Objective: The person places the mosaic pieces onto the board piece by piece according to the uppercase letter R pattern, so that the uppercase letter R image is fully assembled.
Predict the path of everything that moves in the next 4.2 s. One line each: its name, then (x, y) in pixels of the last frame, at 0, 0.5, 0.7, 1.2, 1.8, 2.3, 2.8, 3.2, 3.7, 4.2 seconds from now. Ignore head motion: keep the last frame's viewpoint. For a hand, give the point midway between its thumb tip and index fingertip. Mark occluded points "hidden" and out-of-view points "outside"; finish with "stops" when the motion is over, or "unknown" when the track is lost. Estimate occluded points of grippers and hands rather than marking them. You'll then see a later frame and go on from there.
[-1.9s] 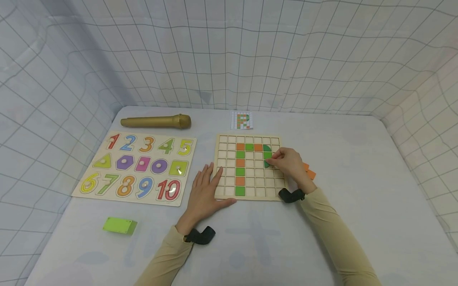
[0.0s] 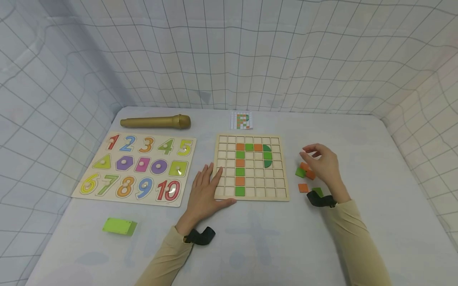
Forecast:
orange square tile: (305, 166) (305, 166) (305, 166) (305, 166) (300, 163) (272, 160) (261, 163) stops
right hand: (294, 152) (296, 164) (296, 167) (297, 167) (292, 163) (263, 161) (252, 163) stops

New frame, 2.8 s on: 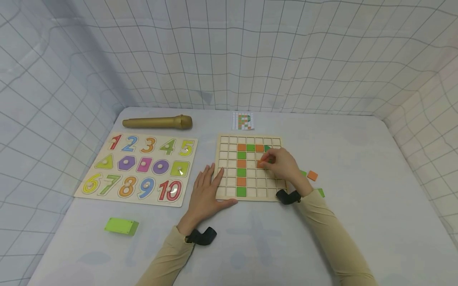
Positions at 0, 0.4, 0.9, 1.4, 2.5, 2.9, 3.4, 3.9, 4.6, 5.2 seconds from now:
green square tile: (303, 173) (303, 173) (303, 173) (303, 173) (303, 173) (302, 174) (302, 173) (301, 173) (272, 164) (252, 164)
right hand: (253, 163) (253, 163) (253, 164) (255, 162) (294, 162) (293, 171) (293, 174) (291, 175) (263, 165) (246, 162)

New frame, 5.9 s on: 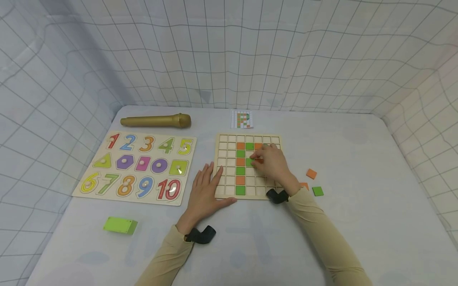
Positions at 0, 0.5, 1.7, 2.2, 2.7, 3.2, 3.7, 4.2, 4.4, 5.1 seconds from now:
orange square tile: (311, 173) (311, 173) (311, 173) (311, 173) (311, 173) (311, 175) (308, 174) (283, 168) (269, 168) (251, 171)
right hand: (244, 161) (244, 162) (296, 153) (305, 163) (304, 173) (303, 177) (299, 175) (275, 169) (263, 169) (244, 170)

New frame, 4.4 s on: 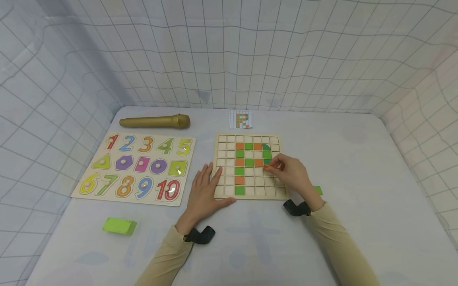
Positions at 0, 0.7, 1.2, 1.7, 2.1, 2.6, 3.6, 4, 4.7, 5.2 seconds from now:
orange square tile: (268, 168) (250, 171) stops
right hand: (262, 169) (244, 170) (243, 170) (243, 172) (243, 172) (265, 162) (302, 172) (304, 184) (307, 192) (310, 193)

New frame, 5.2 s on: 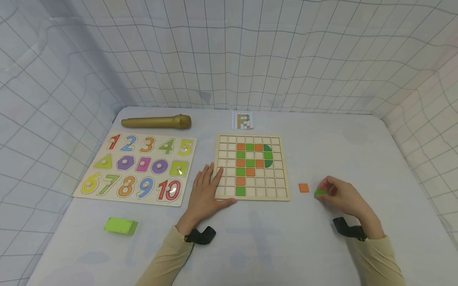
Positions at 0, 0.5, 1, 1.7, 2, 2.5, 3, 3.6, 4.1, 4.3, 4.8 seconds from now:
green square tile: (321, 191) (305, 186) (274, 176) (261, 180) stops
right hand: (311, 194) (298, 188) (267, 178) (253, 180) (253, 182) (253, 181) (253, 182) (263, 169) (280, 168) (284, 171) (290, 180)

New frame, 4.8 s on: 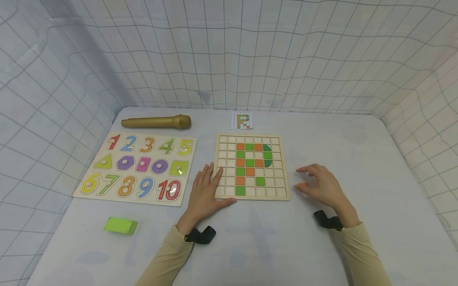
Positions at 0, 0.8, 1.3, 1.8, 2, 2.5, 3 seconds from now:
orange square tile: (303, 186) (304, 188) (303, 190) (285, 191) (279, 189) (271, 191) (271, 191)
right hand: (289, 179) (294, 188) (294, 191) (276, 192) (269, 191) (262, 191) (264, 192)

